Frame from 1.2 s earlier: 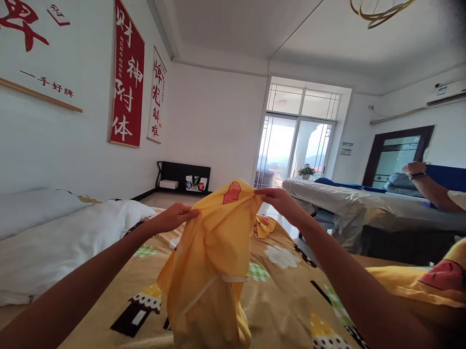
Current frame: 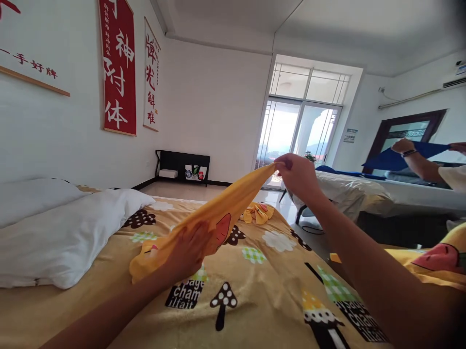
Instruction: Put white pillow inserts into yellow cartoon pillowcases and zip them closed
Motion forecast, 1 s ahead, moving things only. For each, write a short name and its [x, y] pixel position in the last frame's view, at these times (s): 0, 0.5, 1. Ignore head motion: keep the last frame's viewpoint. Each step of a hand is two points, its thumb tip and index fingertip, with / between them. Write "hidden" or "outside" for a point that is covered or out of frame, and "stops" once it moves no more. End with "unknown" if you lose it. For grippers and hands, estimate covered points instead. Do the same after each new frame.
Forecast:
yellow cartoon pillowcase: [204, 225] [223, 225] [213, 279]
left hand: [203, 250]/[214, 231] [197, 202]/[203, 203] [175, 243]/[174, 243]
right hand: [279, 164]/[273, 163] [325, 154]/[320, 156] [268, 224]/[267, 222]

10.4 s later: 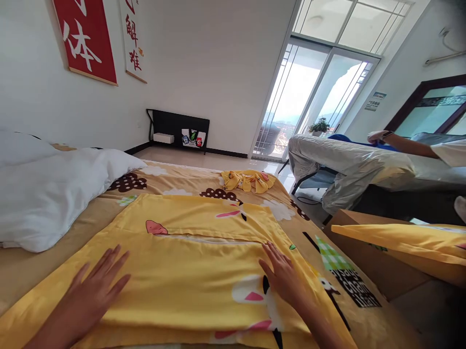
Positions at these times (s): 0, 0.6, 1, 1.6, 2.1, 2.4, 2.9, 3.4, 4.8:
yellow cartoon pillowcase: [193, 267] [193, 267] [193, 267] [193, 267] [193, 267] [193, 267] [193, 267] [193, 267] [212, 245]
right hand: [260, 261]/[260, 246] [237, 216]/[239, 210] [253, 214]/[256, 207] [211, 212]/[214, 206] [258, 216]/[260, 209] [252, 213]/[255, 206] [235, 218]/[238, 212] [250, 217]/[253, 211] [200, 274]/[191, 264]

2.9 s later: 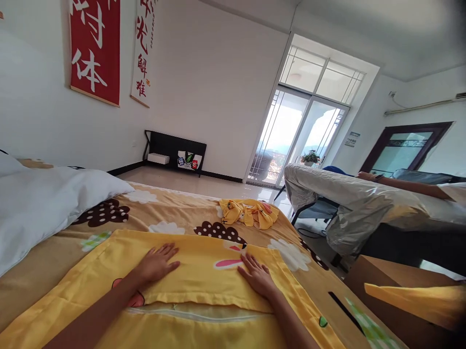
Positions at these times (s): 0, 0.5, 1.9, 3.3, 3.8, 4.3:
yellow cartoon pillowcase: [195, 299] [195, 299] [206, 327] [193, 333] [197, 341] [188, 336]
left hand: [178, 263]/[179, 250] [154, 247]/[153, 235] [207, 276]/[218, 261] [182, 268]/[189, 251] [106, 269]/[114, 246] unknown
right hand: [240, 268]/[242, 257] [258, 266]/[260, 256] outside outside outside outside

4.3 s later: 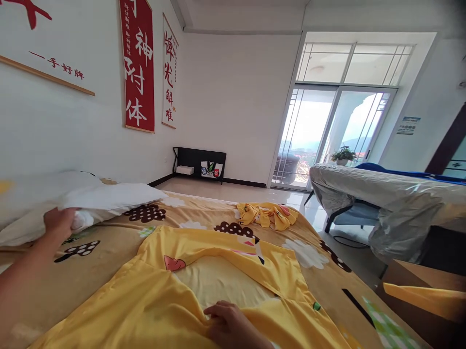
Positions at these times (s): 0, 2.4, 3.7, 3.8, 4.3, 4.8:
yellow cartoon pillowcase: [208, 291] [147, 333] [147, 333] [147, 333] [170, 319] [154, 317]
white pillow insert: hidden outside outside outside [300, 303] [261, 300]
right hand: [211, 334]/[201, 315] [287, 287]/[278, 224] [219, 309]/[230, 277] [239, 277]/[236, 268] [254, 228]/[254, 229] [205, 270]/[202, 248]

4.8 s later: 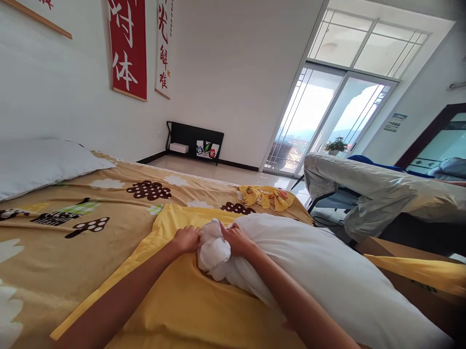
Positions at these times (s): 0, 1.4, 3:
yellow cartoon pillowcase: [182, 286] [178, 294] [202, 309]
white pillow insert: [313, 276] hidden [318, 285]
left hand: [198, 242]/[199, 239] [204, 223]/[203, 227] [235, 271]/[221, 278]

